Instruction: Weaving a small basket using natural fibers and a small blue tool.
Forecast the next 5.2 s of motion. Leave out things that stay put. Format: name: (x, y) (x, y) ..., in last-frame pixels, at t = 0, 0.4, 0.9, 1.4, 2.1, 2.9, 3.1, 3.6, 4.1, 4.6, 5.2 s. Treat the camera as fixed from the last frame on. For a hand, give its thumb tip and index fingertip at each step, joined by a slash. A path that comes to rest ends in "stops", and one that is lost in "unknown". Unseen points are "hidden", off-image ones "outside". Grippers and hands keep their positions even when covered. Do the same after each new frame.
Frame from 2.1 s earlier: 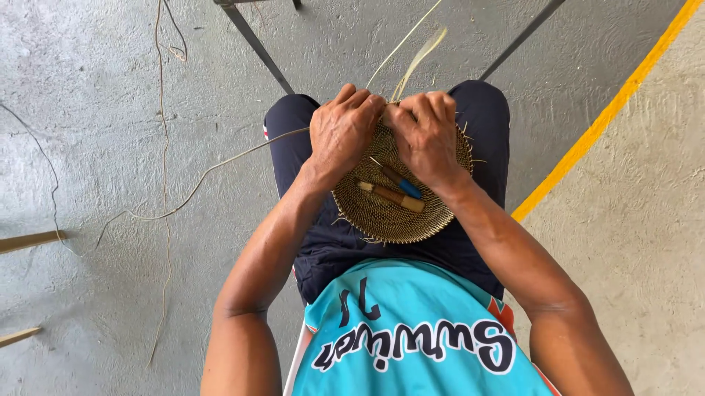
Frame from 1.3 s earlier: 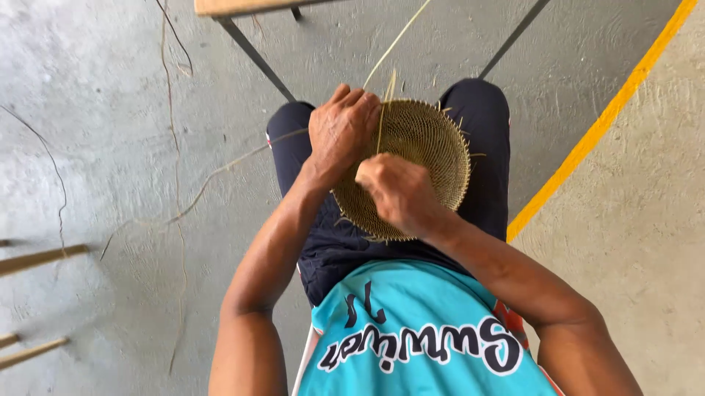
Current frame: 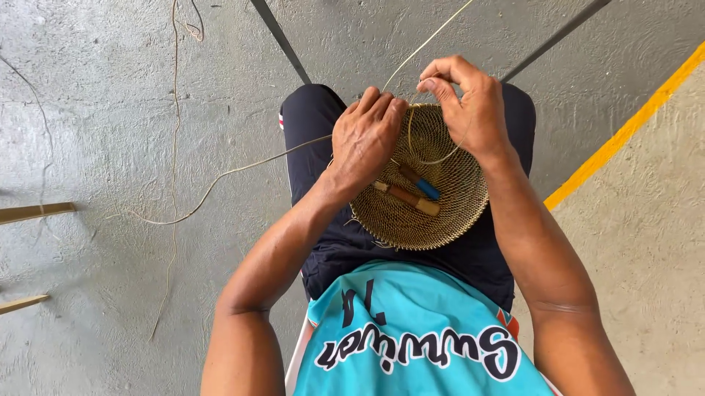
round woven basket: (419, 177) (419, 178) (419, 177) (419, 177) (418, 171) (421, 173) (419, 174) (413, 189) (416, 200) (415, 201) (427, 201)
short pale weaving fiber: (434, 162) (434, 164) (433, 165) (427, 147) (426, 1) (406, 111) (398, 188) (454, 228) (449, 211) (454, 216) (441, 188)
left hand: (399, 116)/(400, 107) (397, 117)/(400, 104) (397, 117)/(400, 101) (407, 111)/(403, 100) (398, 111)/(400, 98) (399, 105)/(410, 88) (399, 102)/(406, 88) (406, 116)/(411, 106) (421, 145)/(430, 118) (416, 147)/(427, 121) (424, 148)/(431, 127)
right hand: (427, 75)/(428, 73) (426, 78)/(423, 78) (425, 78)/(424, 76) (414, 98)/(412, 94) (412, 78)/(412, 80) (401, 163)/(393, 165) (360, 300)/(364, 305) (522, 138)/(521, 127) (456, 113)/(457, 110) (445, 123)/(448, 117) (443, 121)/(444, 117)

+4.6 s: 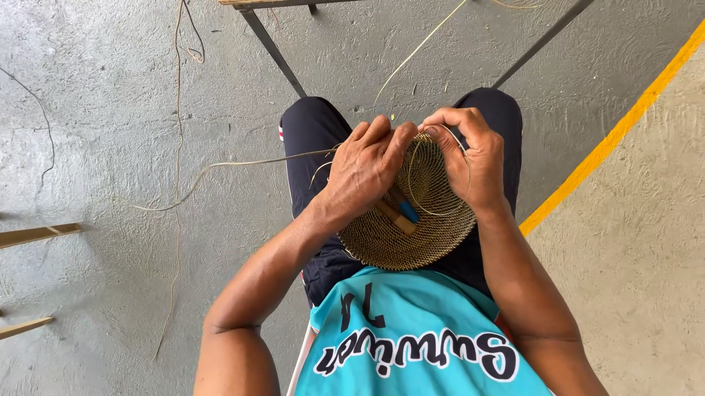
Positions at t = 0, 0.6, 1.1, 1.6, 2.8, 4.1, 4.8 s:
short pale weaving fiber: (443, 213) (431, 187) (427, 186) (432, 183) (450, 83) (406, 185) (436, 204)
left hand: (405, 149)/(413, 123) (413, 150)/(418, 129) (370, 163)/(375, 142) (375, 139)/(375, 126) (403, 148)/(408, 129) (375, 127)/(381, 112) (393, 157)/(399, 127)
right hand: (429, 124)/(433, 119) (428, 123)/(430, 119) (420, 143)/(414, 136) (425, 142)/(408, 133) (431, 127)/(428, 130) (435, 227)/(429, 222) (424, 118)/(426, 114)

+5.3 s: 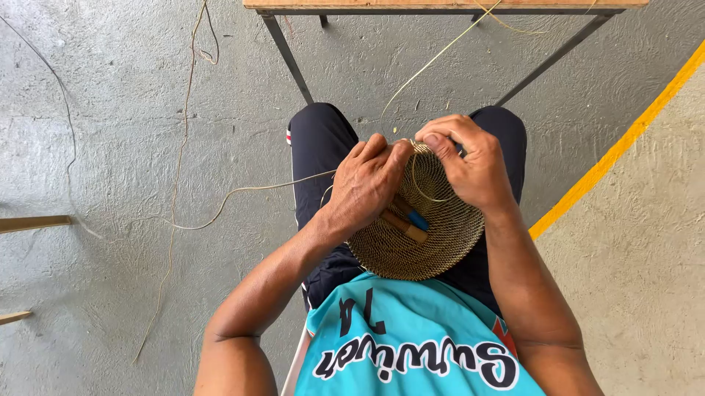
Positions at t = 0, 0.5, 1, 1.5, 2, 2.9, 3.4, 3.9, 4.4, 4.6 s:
round woven basket: (415, 211) (415, 216) (411, 213) (408, 215) (407, 219) (408, 204) (410, 201) (409, 199) (410, 195) (410, 184)
short pale weaving fiber: (438, 200) (443, 230) (443, 238) (446, 235) (433, 225) (432, 147) (402, 61) (381, 64) (395, 146) (402, 196)
left hand: (402, 164)/(409, 142) (394, 187)/(402, 155) (400, 194)/(410, 168) (400, 192)/(410, 166) (397, 188)/(404, 157) (387, 156)/(392, 136) (386, 151)/(392, 138) (381, 145)/(399, 123) (382, 133)/(394, 115) (382, 136)/(392, 124)
right hand: (420, 138)/(422, 133) (432, 151)/(429, 143) (420, 160)/(422, 153) (421, 162)/(427, 156) (413, 157)/(419, 150) (403, 171)/(408, 165) (409, 121)/(409, 119) (402, 136)/(405, 127) (382, 216)/(374, 216) (372, 308)/(385, 323)

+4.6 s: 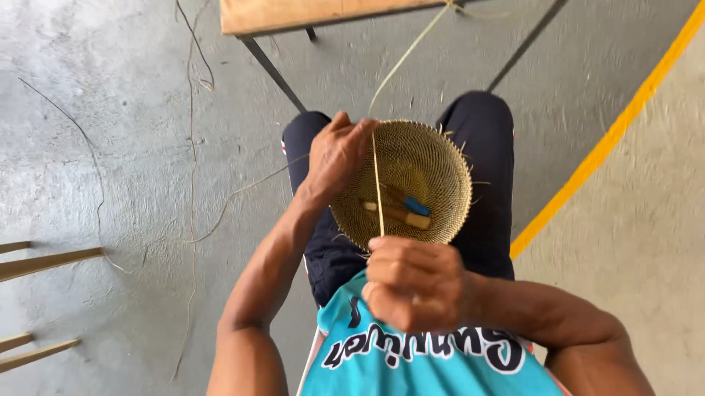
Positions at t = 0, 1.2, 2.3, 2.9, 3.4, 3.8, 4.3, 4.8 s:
round woven basket: (401, 187) (398, 212) (400, 208) (399, 207) (395, 212) stops
short pale weaving fiber: (378, 187) (422, 203) (402, 80) (378, 206) (396, 238) (392, 214) (398, 217) (391, 215)
left hand: (370, 146)/(377, 134) (382, 165)/(384, 149) (379, 152)/(380, 143) (372, 147)/(365, 144) (381, 173)/(390, 150) (379, 165)/(368, 148) (382, 165)/(361, 161) (398, 163)/(369, 152)
right hand: (361, 294)/(371, 303) (395, 142)/(397, 138) (386, 157)/(388, 150) (379, 321)/(378, 314) (416, 163)/(418, 146) (410, 157)/(418, 148) (410, 156)/(419, 151) (409, 160)/(418, 156)

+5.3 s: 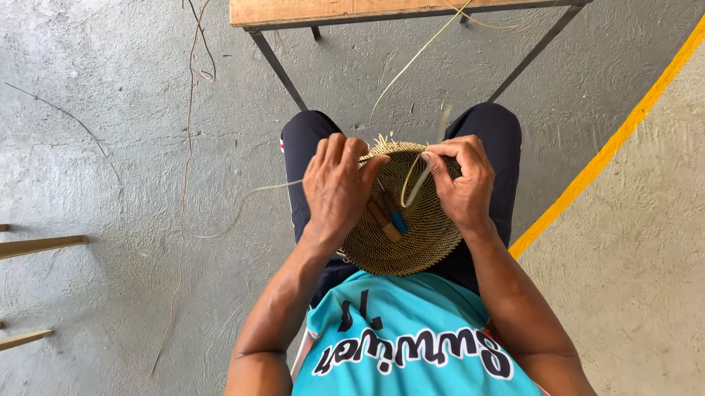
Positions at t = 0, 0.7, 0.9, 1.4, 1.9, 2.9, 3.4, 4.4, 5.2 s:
short pale weaving fiber: (404, 205) (389, 218) (378, 206) (392, 211) (375, 194) (391, 195) (391, 196) (457, 91) (449, 200)
left hand: (389, 159)/(366, 148) (388, 173)/(362, 162) (368, 159)/(349, 157) (389, 154)/(360, 160) (390, 154)/(386, 135) (401, 148)/(400, 138) (404, 151)/(403, 141) (411, 158)/(412, 142) (394, 183)/(397, 160)
right hand: (423, 154)/(432, 151) (424, 151)/(441, 150) (419, 150)/(435, 144) (416, 149)/(431, 146) (440, 159)/(447, 139) (434, 153)/(439, 148) (487, 149)/(489, 138) (433, 152)/(442, 137) (460, 138)/(465, 131)

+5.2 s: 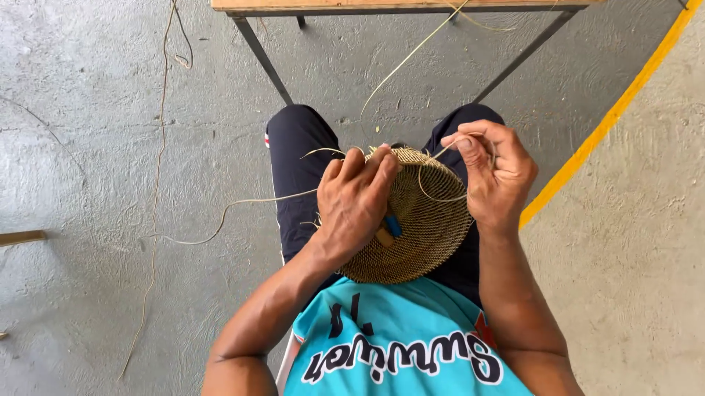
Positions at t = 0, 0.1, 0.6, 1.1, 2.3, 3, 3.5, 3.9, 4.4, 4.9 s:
short pale weaving fiber: (446, 200) (446, 208) (432, 206) (432, 142) (414, 138) (394, 157) (415, 180) (415, 174) (413, 173) (421, 166)
left hand: (388, 180)/(393, 157) (389, 180)/(394, 158) (387, 176)/(393, 154) (390, 145)/(390, 133) (393, 140)/(389, 133) (390, 155)/(391, 143) (391, 155)/(397, 141) stops
right hand: (459, 137)/(465, 130) (459, 140)/(464, 134) (435, 141)/(434, 138) (425, 138)/(418, 132) (382, 201)/(388, 194) (447, 128)/(439, 117) (416, 131)/(421, 126) (415, 133)/(417, 130) (409, 137)/(409, 138) (421, 144)/(417, 139)

